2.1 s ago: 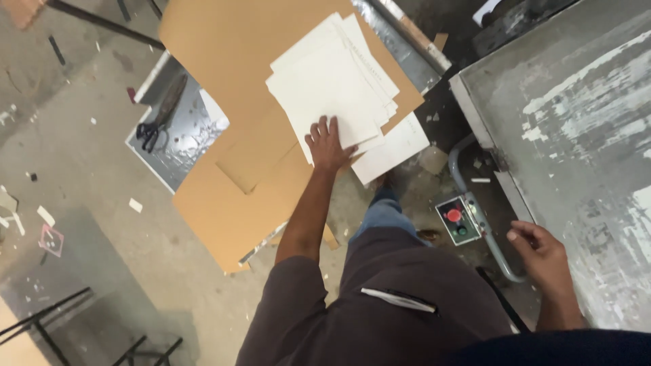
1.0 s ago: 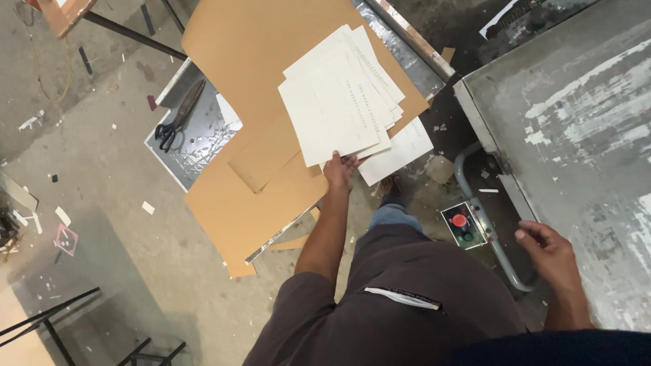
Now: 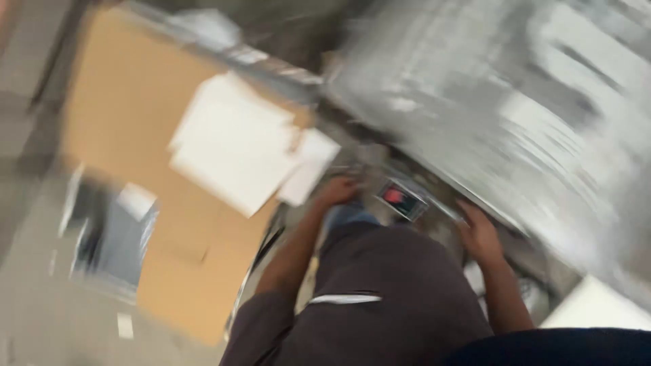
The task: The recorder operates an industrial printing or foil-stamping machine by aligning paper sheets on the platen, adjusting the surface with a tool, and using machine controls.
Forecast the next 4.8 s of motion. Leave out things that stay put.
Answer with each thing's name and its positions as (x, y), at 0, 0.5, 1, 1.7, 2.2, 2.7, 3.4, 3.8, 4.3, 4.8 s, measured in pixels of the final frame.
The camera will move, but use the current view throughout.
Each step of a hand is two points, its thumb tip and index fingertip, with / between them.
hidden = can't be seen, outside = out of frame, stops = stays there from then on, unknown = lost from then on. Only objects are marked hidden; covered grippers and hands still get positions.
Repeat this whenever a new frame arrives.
cream printed planner sheet: hidden outside outside outside outside outside outside outside (556, 184) (535, 164)
left hand: (363, 195)/(354, 203) (362, 219)/(360, 221) (396, 231)/(394, 229) (383, 220)/(381, 218) (382, 212)/(380, 210) (379, 209)/(377, 206) (390, 215)/(387, 215) (510, 213)/(509, 218) (479, 188)/(478, 191) (464, 171)/(465, 174)
right hand: (458, 221)/(462, 212) (585, 304)/(595, 303) (585, 315)/(629, 311) (596, 326)/(623, 312) (605, 326)/(636, 314) (602, 329)/(632, 318) outside outside (505, 221)/(518, 213) (543, 215)/(554, 207)

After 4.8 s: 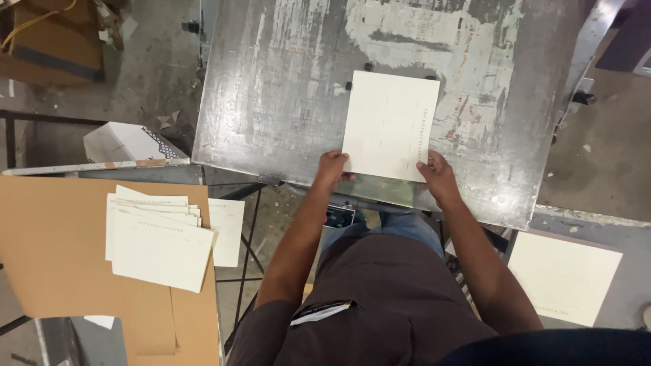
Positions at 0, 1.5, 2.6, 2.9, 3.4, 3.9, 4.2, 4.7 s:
cream printed planner sheet: (391, 126) (390, 126) (385, 126) (390, 118) (382, 116) (383, 121) (417, 66) (417, 66)
left hand: (346, 154)/(350, 156) (349, 171)/(341, 144) (337, 177)/(325, 151) (333, 218)/(334, 212) (344, 230)/(344, 216) (339, 231)/(338, 221) (324, 229)/(323, 222) (313, 231)/(311, 224)
right hand: (419, 165)/(428, 152) (406, 174)/(422, 141) (405, 136)/(430, 123) (409, 133)/(440, 115) (411, 124)/(413, 98) (399, 122)/(420, 92) (456, 96)/(472, 77) (547, 213)/(576, 202)

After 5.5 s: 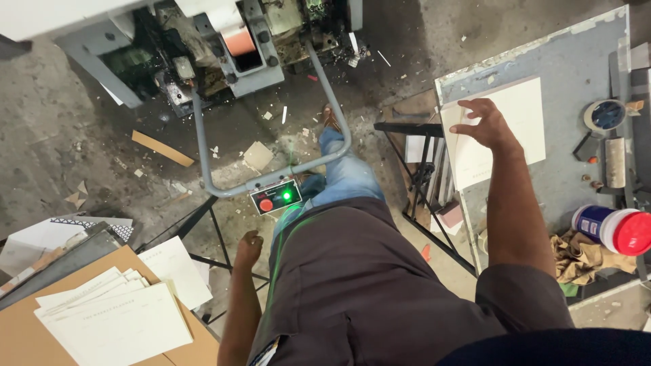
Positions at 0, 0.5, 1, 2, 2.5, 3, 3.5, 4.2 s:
cream printed planner sheet: (225, 28) (225, 28) (225, 28) (218, 157) (40, 338) outside (83, 350) (107, 346)
cream printed planner sheet: (495, 133) (494, 139) (507, 151) (335, 60) (260, 99) (253, 97) (255, 93) (265, 91)
left hand: (260, 235)/(257, 228) (259, 210)/(256, 200) (249, 159)/(247, 160) (226, 201)/(233, 182) outside/(48, 364) outside (151, 321)/(120, 329) (244, 147)/(228, 141)
right hand: (451, 131)/(460, 103) (449, 136)/(458, 108) (457, 142)/(468, 126) (325, 113)/(319, 104) (242, 155)/(227, 147) (238, 152)/(223, 146) (245, 158)/(227, 145) (251, 154)/(230, 130)

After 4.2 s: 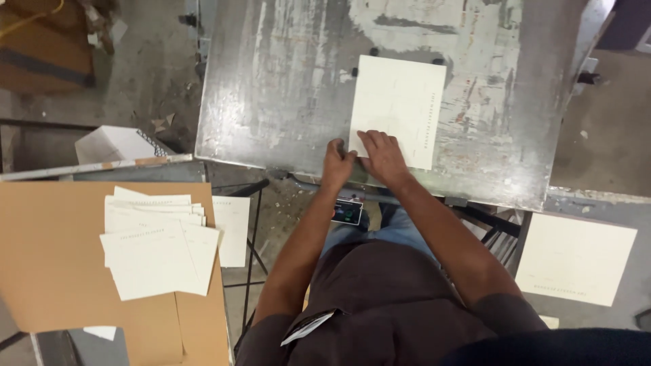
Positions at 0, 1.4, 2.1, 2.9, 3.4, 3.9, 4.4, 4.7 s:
cream printed planner sheet: (398, 112) (398, 112) (399, 114) (391, 124) (398, 93) hidden hidden hidden
cream printed planner sheet: (576, 258) (576, 258) (576, 258) (576, 258) (576, 258) (576, 258) (599, 271) (596, 278)
left hand: (354, 149)/(340, 139) (351, 162)/(346, 143) (352, 208)/(354, 205) (359, 237)/(354, 222) (336, 235)/(330, 226) (328, 227)/(328, 221) (321, 233)/(320, 225) (319, 234)/(317, 226)
right hand: (363, 158)/(359, 131) (425, 148)/(434, 137) (421, 146)/(443, 130) (412, 144)/(425, 116) (440, 97)/(461, 68) (554, 232)/(615, 220) (549, 285)/(578, 272) (556, 285)/(570, 272)

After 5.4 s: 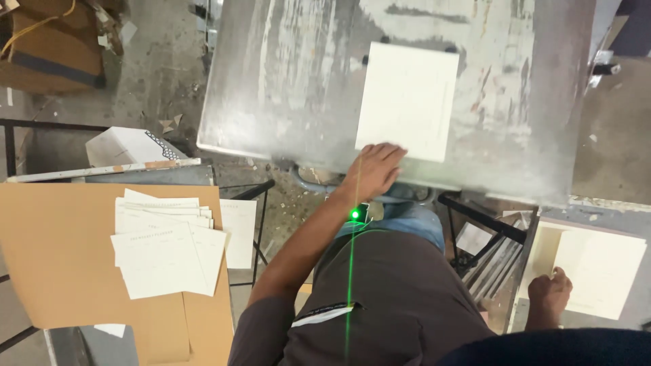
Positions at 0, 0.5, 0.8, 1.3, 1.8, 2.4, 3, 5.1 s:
cream printed planner sheet: (408, 102) (398, 139) (370, 148) (132, 201) (167, 243) stops
cream printed planner sheet: (590, 270) (612, 230) (514, 112) (407, 103) (405, 101) (402, 105) (409, 106) (429, 74)
left hand: (397, 170)/(403, 157) (390, 200)/(388, 161) (346, 183)/(361, 169) (150, 224)/(145, 205) (214, 242)/(185, 233) (272, 220)/(257, 207) (308, 237)/(303, 223) unknown
right hand: (546, 276)/(554, 268) (573, 238)/(558, 241) (492, 171)/(490, 152) (414, 155)/(405, 132) (412, 153)/(401, 129) (399, 122)/(412, 94) (394, 112)/(405, 85) outside

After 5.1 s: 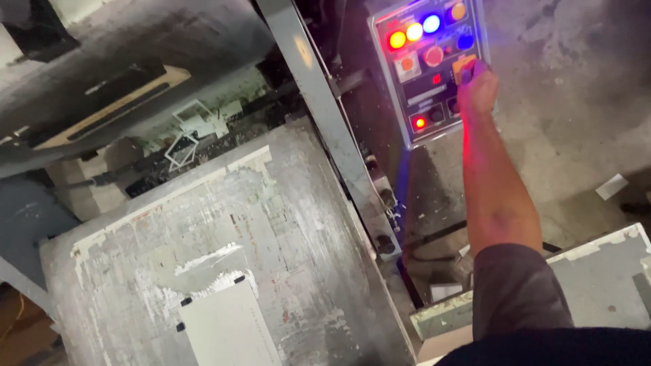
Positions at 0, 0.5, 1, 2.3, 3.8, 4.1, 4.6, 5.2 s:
cream printed planner sheet: (226, 330) (226, 330) (229, 322) (246, 251) hidden (232, 224) (288, 333) outside
right hand: (465, 71)/(468, 73) (443, 153)/(454, 131) (249, 343)/(233, 320) unknown

